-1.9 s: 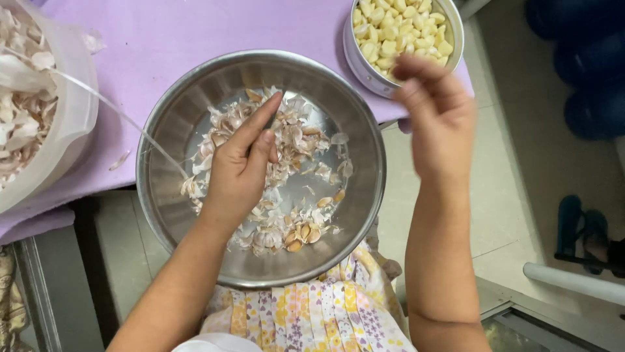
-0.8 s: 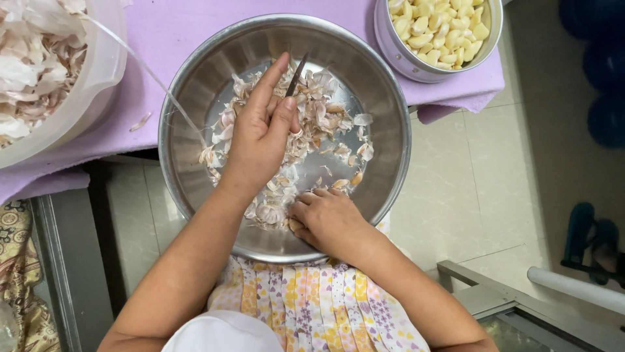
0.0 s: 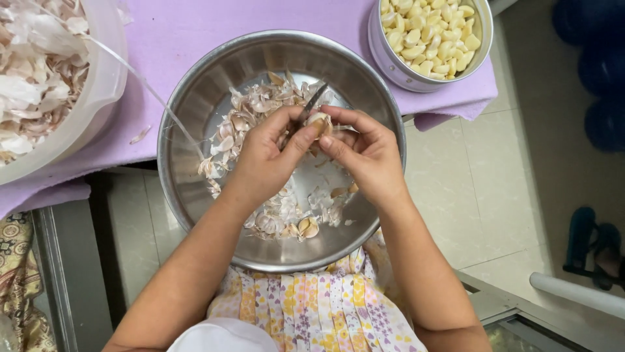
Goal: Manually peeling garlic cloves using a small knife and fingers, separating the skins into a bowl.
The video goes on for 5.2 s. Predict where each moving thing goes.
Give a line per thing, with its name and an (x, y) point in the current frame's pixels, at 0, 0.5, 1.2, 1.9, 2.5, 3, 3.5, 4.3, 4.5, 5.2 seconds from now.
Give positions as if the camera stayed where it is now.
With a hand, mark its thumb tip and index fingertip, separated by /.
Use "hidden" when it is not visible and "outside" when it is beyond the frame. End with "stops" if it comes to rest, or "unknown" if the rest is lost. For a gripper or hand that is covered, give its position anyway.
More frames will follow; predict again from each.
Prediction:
small green-handled knife: (307, 110) (285, 106) (284, 107) (309, 128) (317, 125) (318, 124) (317, 126) (315, 125) (315, 123) (304, 109)
small garlic piece: (318, 124) (300, 119) (307, 120) (342, 97) (332, 109) (332, 111) (331, 109) (330, 105) (332, 105) (346, 102)
left hand: (316, 126)/(321, 114) (293, 118)/(297, 112) (290, 114)/(299, 116) (317, 142)/(318, 142) (313, 136)/(322, 105) (312, 135)/(329, 106) (313, 135)/(327, 106) (311, 131)/(325, 107) (312, 130)/(325, 106) (301, 124)/(311, 92)
right hand: (320, 141)/(325, 109) (299, 135)/(305, 101) (320, 119)/(310, 105) (346, 107)/(346, 84) (334, 117)/(347, 86) (337, 116)/(357, 89) (335, 114)/(354, 98) (333, 109)/(338, 101) (333, 110)/(338, 97) (351, 105)/(353, 95)

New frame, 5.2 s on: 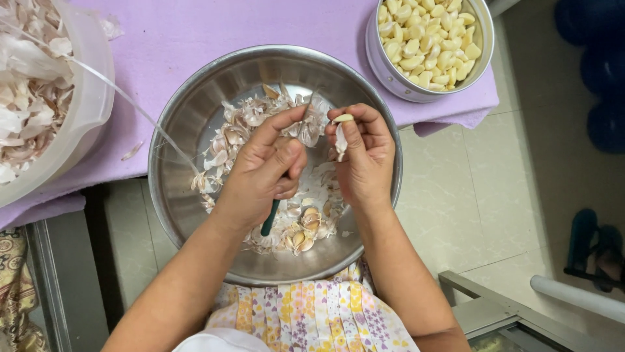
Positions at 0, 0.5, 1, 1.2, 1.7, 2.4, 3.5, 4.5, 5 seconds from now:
small green-handled knife: (300, 127) (311, 135) (313, 135) (314, 135) (316, 139) (318, 143) (334, 166) (271, 129) (191, 153)
small garlic piece: (343, 119) (340, 121) (328, 124) (328, 124) (331, 124) (330, 127) (336, 121) hidden hidden
handful of garlic skins: (254, 119) (254, 119) (254, 119) (254, 119) (254, 119) (254, 119) (254, 119) (254, 119) (234, 161)
left hand: (296, 142)/(307, 108) (306, 148)/(316, 114) (308, 150)/(320, 117) (310, 150)/(322, 120) (310, 151)/(324, 126) (313, 155)/(325, 123) (328, 178)/(348, 156) (275, 143)/(280, 106) (193, 174)/(190, 129)
right hand: (348, 121)/(350, 110) (345, 125)/(350, 114) (336, 128)/(338, 121) (337, 127)/(339, 119) (339, 127)/(337, 113) (330, 129)/(339, 118) (343, 122)/(338, 109) (350, 167)/(339, 132) (271, 176)/(273, 100)

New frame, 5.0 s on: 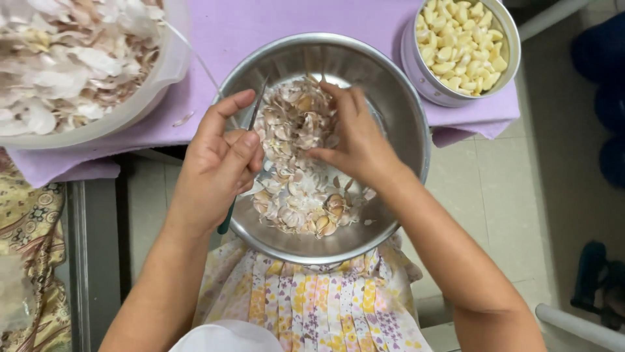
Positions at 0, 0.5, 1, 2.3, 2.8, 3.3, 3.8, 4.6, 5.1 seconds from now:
small green-handled knife: (253, 119) (221, 142) (138, 128) hidden hidden hidden outside (322, 99) (329, 103)
cluster of garlic cloves: (325, 224) (325, 224) (325, 224) (325, 224) (325, 224) (325, 224) (325, 224) (327, 218) (337, 152)
handful of garlic skins: (301, 122) (260, 120) (263, 104) outside outside outside outside hidden hidden
left hand: (254, 136)/(252, 99) (220, 156)/(218, 114) (139, 149)/(129, 98) unknown
right hand: (307, 159)/(319, 87) (267, 179)/(249, 136) (275, 116)/(272, 100) (95, 12)/outside (76, 4)/outside outside outside (335, 227)/(322, 199) (331, 159)/(333, 141)

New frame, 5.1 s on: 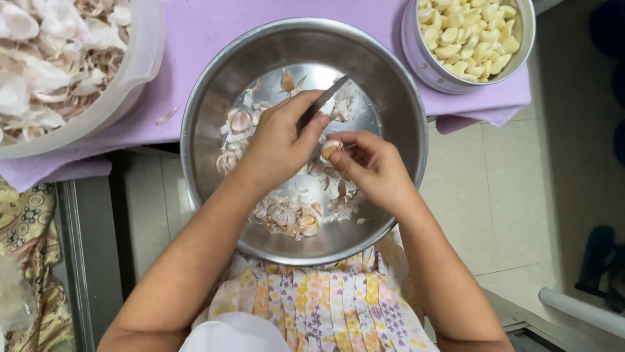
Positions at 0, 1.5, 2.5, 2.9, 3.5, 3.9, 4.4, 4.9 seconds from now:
small green-handled knife: (320, 102) (316, 114) (328, 127) (313, 112) (349, 121) (348, 121) (343, 119) (343, 118)
cluster of garlic cloves: (332, 150) (337, 114) (339, 117) (338, 121) (359, 105) (358, 104) (352, 105) (348, 106)
left hand: (325, 119)/(331, 99) (329, 122)/(324, 116) (335, 125)/(333, 132) (325, 123)/(323, 120) (336, 129)/(349, 91) (336, 132)/(352, 92) (334, 129)/(348, 96) (333, 127)/(346, 97)
right hand: (325, 160)/(327, 140) (341, 126)/(340, 106) (341, 127)/(338, 109) (350, 118)/(336, 106) (371, 112)/(363, 91) (368, 111)/(358, 90) (360, 112)/(356, 94) (357, 114)/(354, 99)

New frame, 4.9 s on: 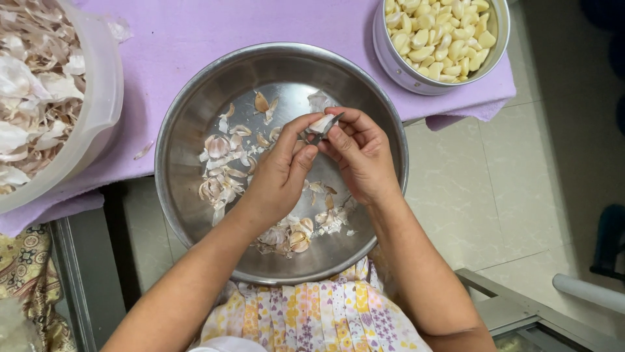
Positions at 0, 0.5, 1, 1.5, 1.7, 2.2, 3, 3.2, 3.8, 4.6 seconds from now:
small green-handled knife: (316, 137) (308, 125) (311, 130) (317, 141) (322, 141) (322, 139) (322, 137) (324, 143) (314, 141) (315, 139)
cluster of garlic cloves: (321, 124) (317, 122) (335, 119) (331, 121) (333, 118) (334, 111) (323, 120) (326, 120) (338, 113) (338, 111)
left hand: (307, 147)/(318, 115) (298, 135)/(317, 114) (301, 145)/(313, 122) (309, 152)/(315, 109) (309, 154)/(314, 111) (313, 155)/(321, 111) (311, 148)/(309, 103) (310, 152)/(308, 104) (306, 155)/(305, 113) (302, 153)/(302, 114)
right hand: (333, 130)/(330, 113) (328, 127)/(324, 109) (341, 123)/(337, 99) (345, 122)/(338, 100) (343, 121)/(342, 102) (348, 121)/(351, 105) (326, 134)/(332, 100) (337, 128)/(334, 100) (349, 121)/(349, 94) (342, 123)/(348, 96)

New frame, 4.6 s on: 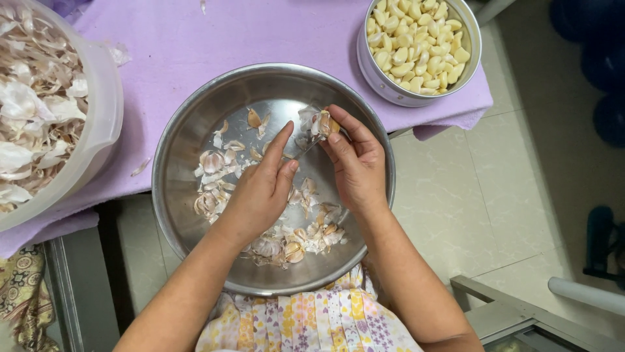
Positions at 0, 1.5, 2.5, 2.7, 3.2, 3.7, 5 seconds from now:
small green-handled knife: (304, 151) (293, 151) (294, 145) (289, 144) (271, 141) (280, 144) (303, 152)
cluster of garlic cloves: (325, 124) (317, 135) (309, 140) (307, 140) (291, 145) (299, 150) (308, 138)
left hand: (293, 165)/(291, 128) (283, 155)/(291, 128) (290, 156)/(299, 133) (289, 153)/(299, 128) (292, 153)/(288, 133) (285, 150)/(296, 133) (298, 160)/(300, 124)
right hand: (330, 136)/(334, 110) (323, 141)/(322, 117) (304, 149)/(313, 125) (313, 148)/(312, 129) (290, 163)/(298, 157) (298, 156)/(305, 138) (313, 148)/(314, 130)

